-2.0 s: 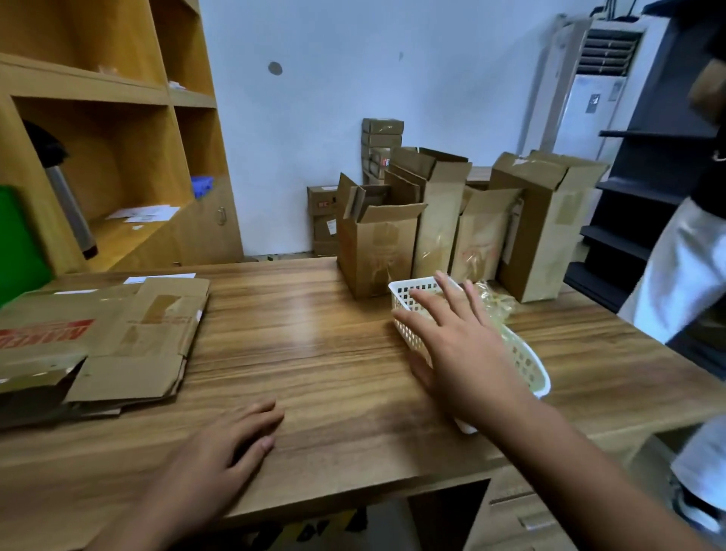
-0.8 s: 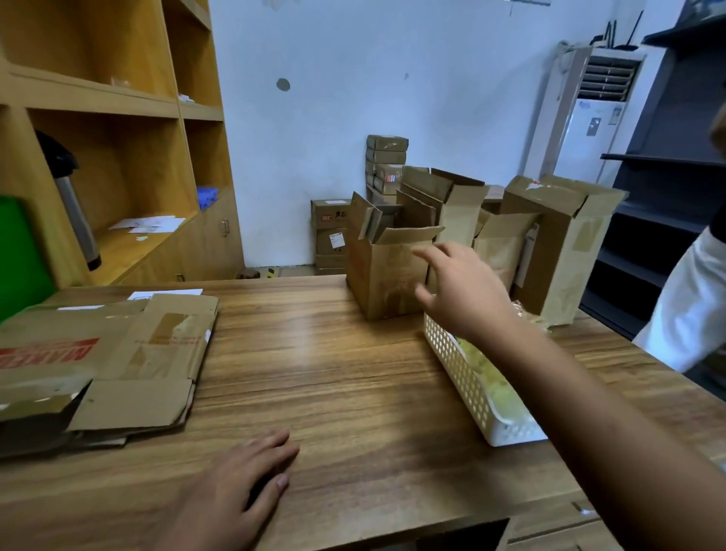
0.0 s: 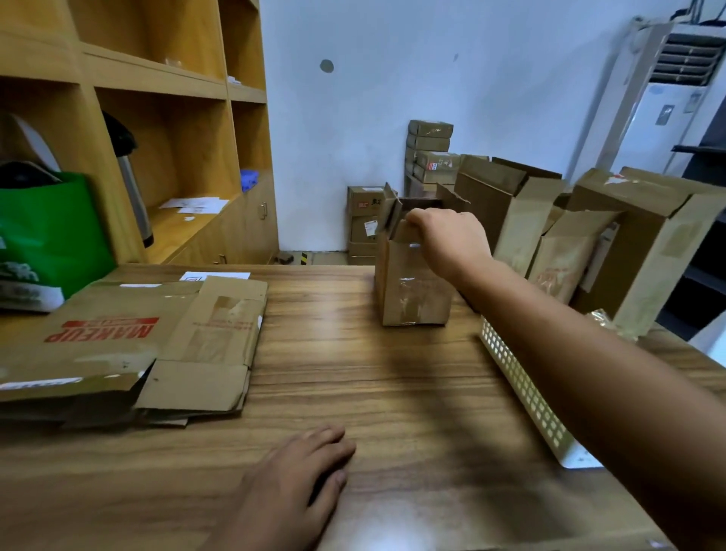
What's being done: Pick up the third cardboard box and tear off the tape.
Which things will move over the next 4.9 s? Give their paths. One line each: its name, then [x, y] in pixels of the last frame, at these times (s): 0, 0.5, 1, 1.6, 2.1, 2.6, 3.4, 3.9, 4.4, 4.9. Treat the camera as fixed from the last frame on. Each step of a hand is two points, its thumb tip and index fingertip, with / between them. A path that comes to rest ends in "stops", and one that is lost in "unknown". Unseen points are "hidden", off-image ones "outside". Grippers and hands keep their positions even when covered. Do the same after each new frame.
cardboard box with red MAKEUP print: [413, 267] [392, 321] [406, 380] [374, 363] [364, 373] stops
left hand: [345, 485]/[360, 453] [337, 466]/[352, 428] [330, 455]/[337, 394] [329, 379]/[351, 340] [361, 377]/[378, 348] [355, 374]/[375, 343] stops
right hand: [430, 239]/[410, 226] [430, 289]/[398, 269] [478, 324]/[444, 311] [510, 304]/[492, 306] [498, 349]/[504, 306] [450, 436]/[448, 409] [442, 420]/[446, 404] [443, 420]/[442, 404] stops

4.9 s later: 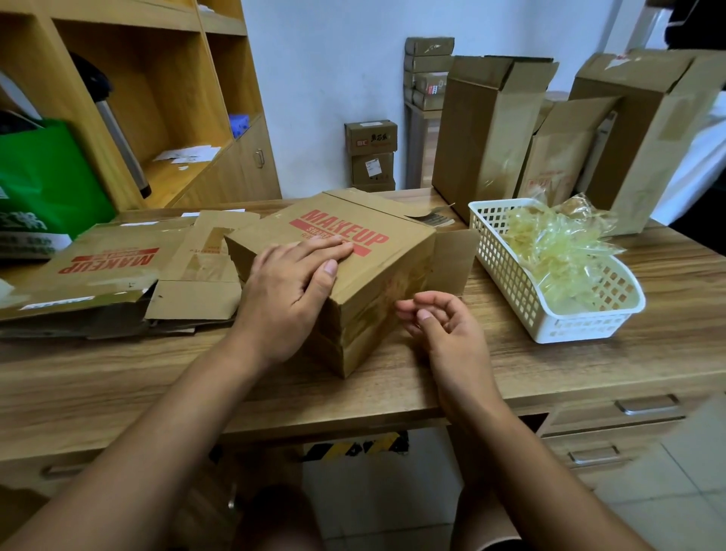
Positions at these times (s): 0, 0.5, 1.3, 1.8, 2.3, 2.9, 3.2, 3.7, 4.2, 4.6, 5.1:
strip of clear yellowish packing tape: hidden hidden [381, 308] [383, 307] [388, 318] [369, 331] [373, 327] [354, 358] [406, 324] [413, 327] [402, 342]
left hand: [329, 257]/[351, 240] [329, 256]/[351, 240] [331, 256]/[351, 240] [330, 257]/[352, 239] [329, 257]/[351, 241] [328, 255]/[350, 241] [333, 254]/[352, 240] [345, 253]/[356, 237] [393, 280]/[376, 235] [389, 285]/[372, 236] [410, 283]/[376, 237]
right hand: [424, 309]/[417, 298] [420, 313]/[417, 301] [404, 302]/[417, 296] [407, 291]/[414, 285] [394, 322]/[395, 318] [373, 340]/[385, 337] [369, 341]/[391, 305] [352, 390]/[343, 391] [420, 323]/[439, 333] [433, 329]/[451, 295] [405, 364]/[397, 349]

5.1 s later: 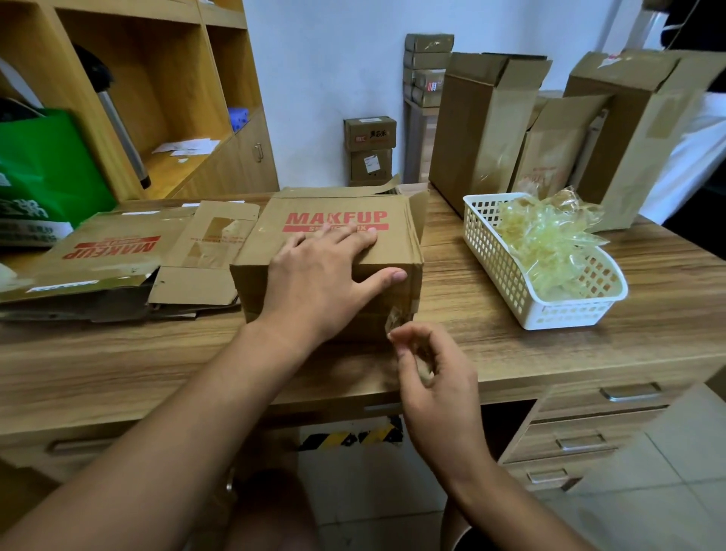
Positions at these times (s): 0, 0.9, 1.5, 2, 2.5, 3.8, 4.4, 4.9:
strip of clear yellowish packing tape: [396, 324] [412, 313] [417, 329] [387, 326] [376, 322] [386, 321] [366, 366] [390, 329]
left hand: [404, 268]/[372, 226] [379, 269]/[364, 216] [362, 276]/[364, 223] [366, 271]/[365, 216] [364, 276]/[361, 229] [353, 288]/[369, 237] [369, 271]/[373, 226] [365, 304]/[372, 237]
right hand: [399, 345]/[391, 330] [407, 318]/[411, 320] [402, 327]/[429, 306] [392, 339]/[379, 308] [366, 334]/[395, 296] [383, 325]/[400, 335] [354, 365]/[366, 378] [360, 336]/[386, 312]

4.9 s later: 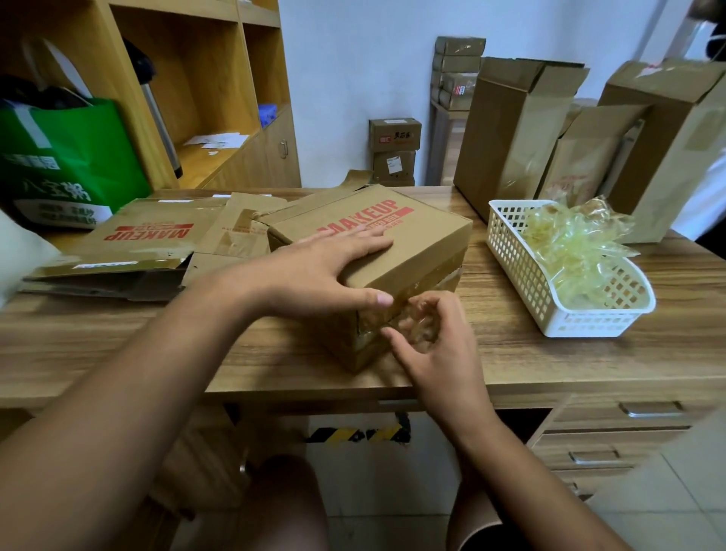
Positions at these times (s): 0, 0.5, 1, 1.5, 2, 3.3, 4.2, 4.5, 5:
cardboard box with red MAKEUP print: [369, 264] [357, 261] [351, 260] [338, 257] [345, 259] stops
strip of clear yellowish packing tape: [412, 325] [414, 339] [440, 342] [434, 335] [413, 329] [453, 334] [410, 316] [404, 311] [426, 297]
left hand: [391, 298]/[400, 234] [387, 300]/[395, 232] [401, 293]/[391, 227] [391, 280]/[386, 222] [406, 280]/[387, 230] [402, 275]/[384, 237] [403, 277]/[383, 238] [404, 275]/[385, 237] [392, 273]/[390, 232]
right hand: [383, 330]/[410, 308] [400, 339]/[406, 340] [400, 340]/[433, 333] [409, 331]/[428, 345] [389, 326]/[407, 333] [434, 342]/[455, 321] [407, 325]/[433, 295] [408, 332]/[423, 308] [420, 310]/[440, 272]

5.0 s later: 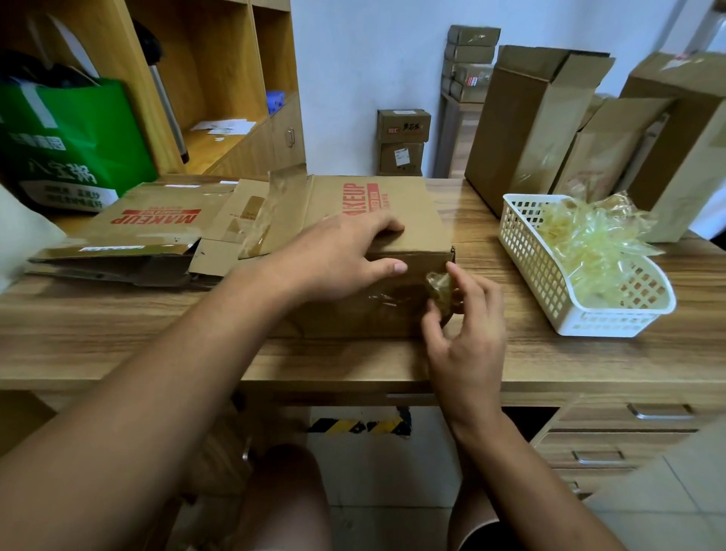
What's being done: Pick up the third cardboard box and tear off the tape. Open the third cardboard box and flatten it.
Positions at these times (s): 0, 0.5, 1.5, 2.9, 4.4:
cardboard box with red MAKEUP print: [357, 250] [366, 250] [366, 247] [367, 248] [379, 247]
strip of clear yellowish packing tape: [439, 291] [434, 301] [422, 308] [464, 288] [576, 235]
left hand: [405, 265]/[404, 223] [392, 259]/[410, 219] [405, 261]/[404, 227] [394, 253]/[398, 228] [390, 266]/[393, 230]
right hand: [433, 304]/[455, 265] [446, 314]/[448, 291] [398, 320]/[424, 283] [448, 300]/[466, 263] [600, 248]/[587, 240]

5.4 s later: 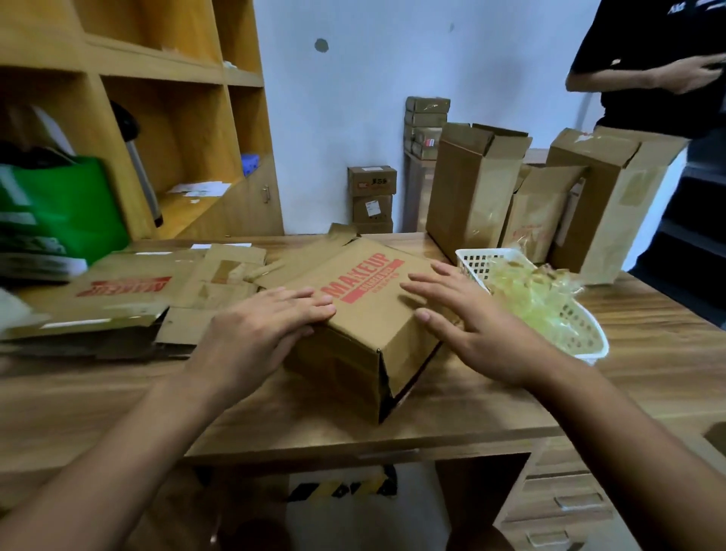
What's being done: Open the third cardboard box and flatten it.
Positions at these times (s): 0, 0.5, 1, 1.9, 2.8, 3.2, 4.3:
cardboard box with red MAKEUP print: [357, 316] [350, 303] [348, 305] [355, 294] stops
left hand: [308, 327]/[331, 304] [371, 381]/[362, 302] [319, 381]/[339, 305] [300, 365]/[330, 311] [310, 368]/[324, 297] [307, 350]/[321, 291] [318, 300]/[331, 281]
right hand: [420, 311]/[400, 279] [376, 357]/[383, 288] [406, 349]/[401, 283] [406, 352]/[398, 286] [413, 352]/[400, 284] [415, 345]/[404, 293] [344, 350]/[328, 334]

